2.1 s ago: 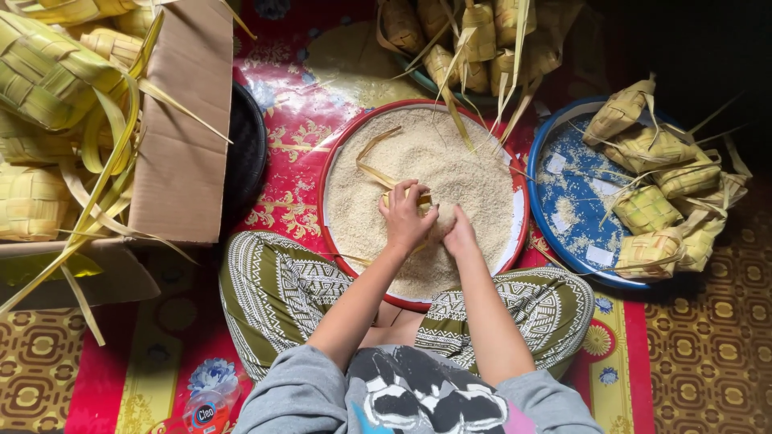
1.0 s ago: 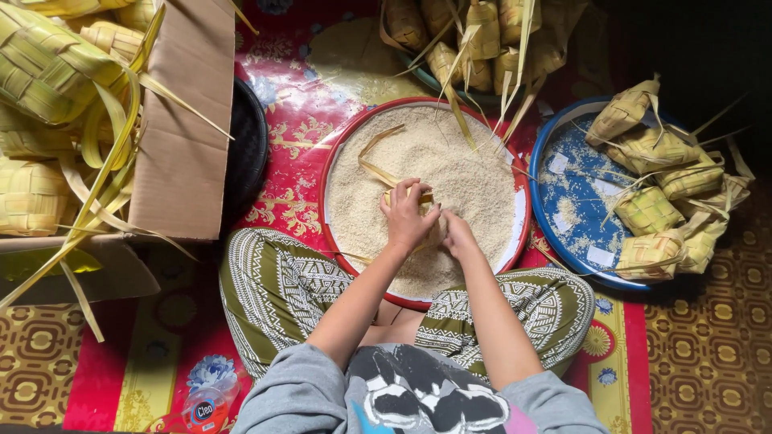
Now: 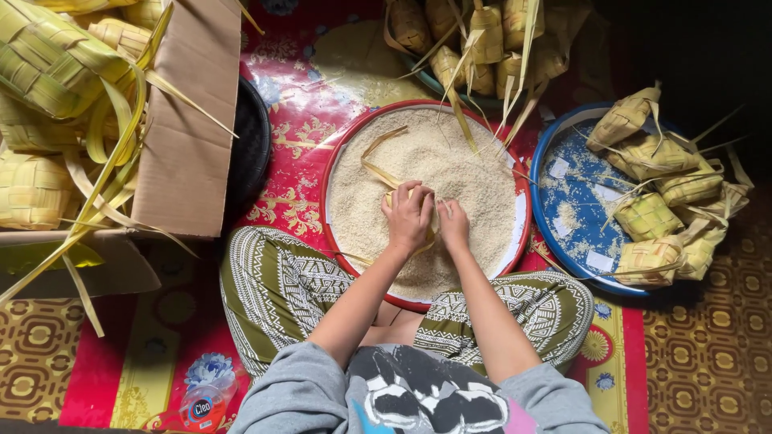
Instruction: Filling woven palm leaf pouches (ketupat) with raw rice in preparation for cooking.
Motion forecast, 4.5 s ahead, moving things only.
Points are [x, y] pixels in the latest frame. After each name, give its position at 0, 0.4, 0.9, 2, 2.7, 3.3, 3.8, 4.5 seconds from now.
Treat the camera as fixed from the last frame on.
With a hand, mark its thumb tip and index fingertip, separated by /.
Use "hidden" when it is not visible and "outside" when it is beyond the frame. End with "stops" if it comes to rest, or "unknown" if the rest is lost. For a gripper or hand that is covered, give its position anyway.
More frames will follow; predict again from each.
left hand: [433, 195]/[431, 194] [439, 207]/[429, 195] [441, 211]/[432, 196] [441, 213]/[431, 195] [441, 212]/[431, 193] [448, 212]/[433, 193] [446, 211]/[432, 192] [447, 205]/[431, 193]
right hand: [437, 201]/[441, 208] [475, 167]/[469, 188] [435, 230]/[455, 230] [439, 195]/[454, 178] [477, 157]/[470, 187] [452, 213]/[446, 210] [462, 196]/[448, 198] [438, 207]/[444, 216]

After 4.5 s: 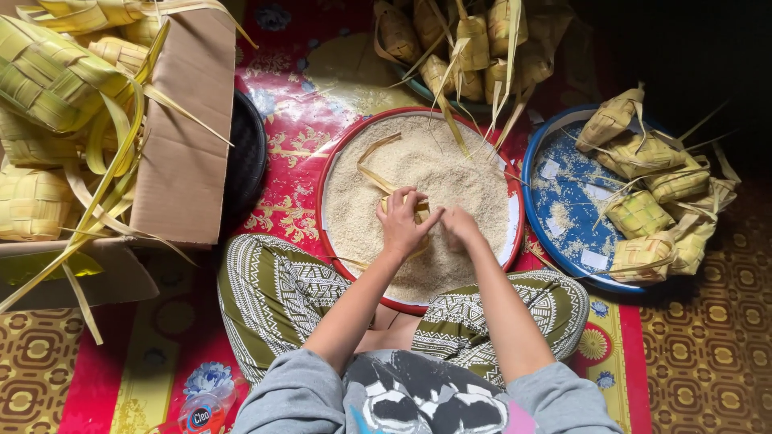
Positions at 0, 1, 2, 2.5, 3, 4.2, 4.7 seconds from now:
right hand: [433, 214]/[440, 223] [434, 172]/[433, 176] [470, 206]/[478, 209] [464, 214]/[473, 213] [463, 213]/[465, 208] [464, 170]/[458, 196] [453, 202]/[452, 193]

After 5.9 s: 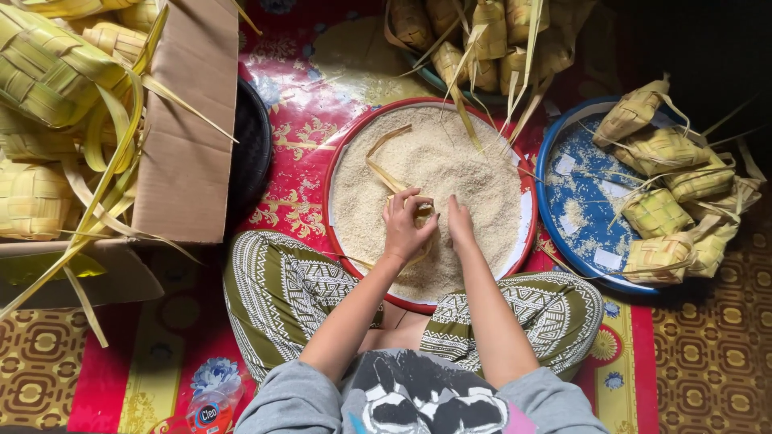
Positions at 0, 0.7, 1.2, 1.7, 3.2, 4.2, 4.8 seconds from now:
right hand: [448, 191]/[457, 206] [442, 178]/[435, 173] [473, 186]/[465, 193] [450, 184]/[456, 200] [464, 193]/[452, 192] [453, 202]/[452, 203] [460, 176]/[452, 173]

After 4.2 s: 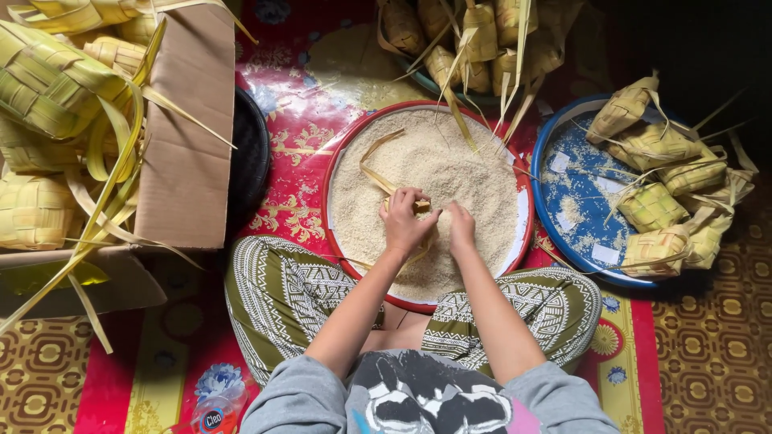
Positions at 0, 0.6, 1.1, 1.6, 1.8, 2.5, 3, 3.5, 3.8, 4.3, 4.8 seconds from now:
woven palm leaf pouch: [410, 216] [414, 216] [423, 217] [412, 219] [412, 219] [410, 224] [413, 226] [418, 225] [416, 228] [406, 230] [416, 239]
red-rimmed round tray of rice: [428, 206] [428, 206] [428, 206] [428, 206] [428, 206] [428, 206] [428, 206] [428, 206] [424, 204] [425, 221] [435, 231]
left hand: [438, 211]/[427, 201] [435, 215]/[428, 200] [447, 206]/[433, 199] [434, 210]/[423, 200] [429, 205]/[423, 200] [424, 211]/[421, 203] [423, 212]/[420, 204] [429, 215]/[425, 205] [429, 217]/[424, 208] [425, 229]/[423, 216] [431, 230]/[430, 220]
right hand: [452, 203]/[450, 204] [457, 177]/[449, 174] [444, 246]/[462, 228] [423, 262]/[449, 228] [423, 266]/[449, 227] [459, 243]/[453, 233] [551, 339]/[571, 357] [517, 275]/[522, 282] [495, 284]/[503, 292] [491, 312]/[502, 313] [504, 298]/[509, 298]

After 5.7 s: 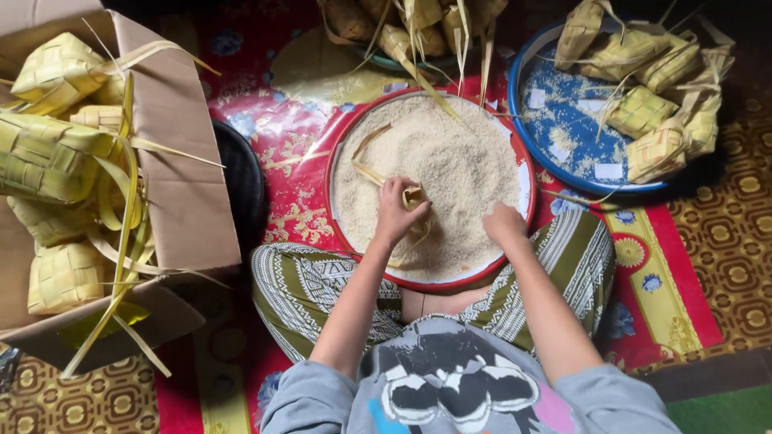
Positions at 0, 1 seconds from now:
right hand: [486, 216]/[495, 214] [445, 189]/[455, 188]

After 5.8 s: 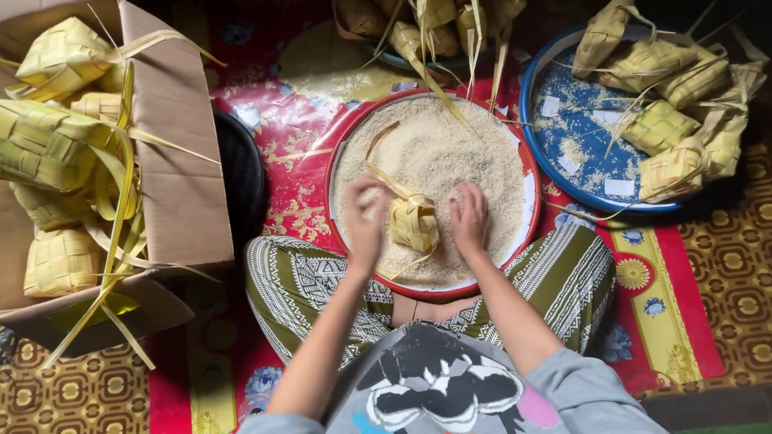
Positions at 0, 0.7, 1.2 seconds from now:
left hand: [382, 191]/[379, 182] [430, 208]/[423, 195] [412, 206]/[425, 195]
right hand: [451, 198]/[454, 186] [479, 178]/[470, 193] [444, 159]/[441, 164]

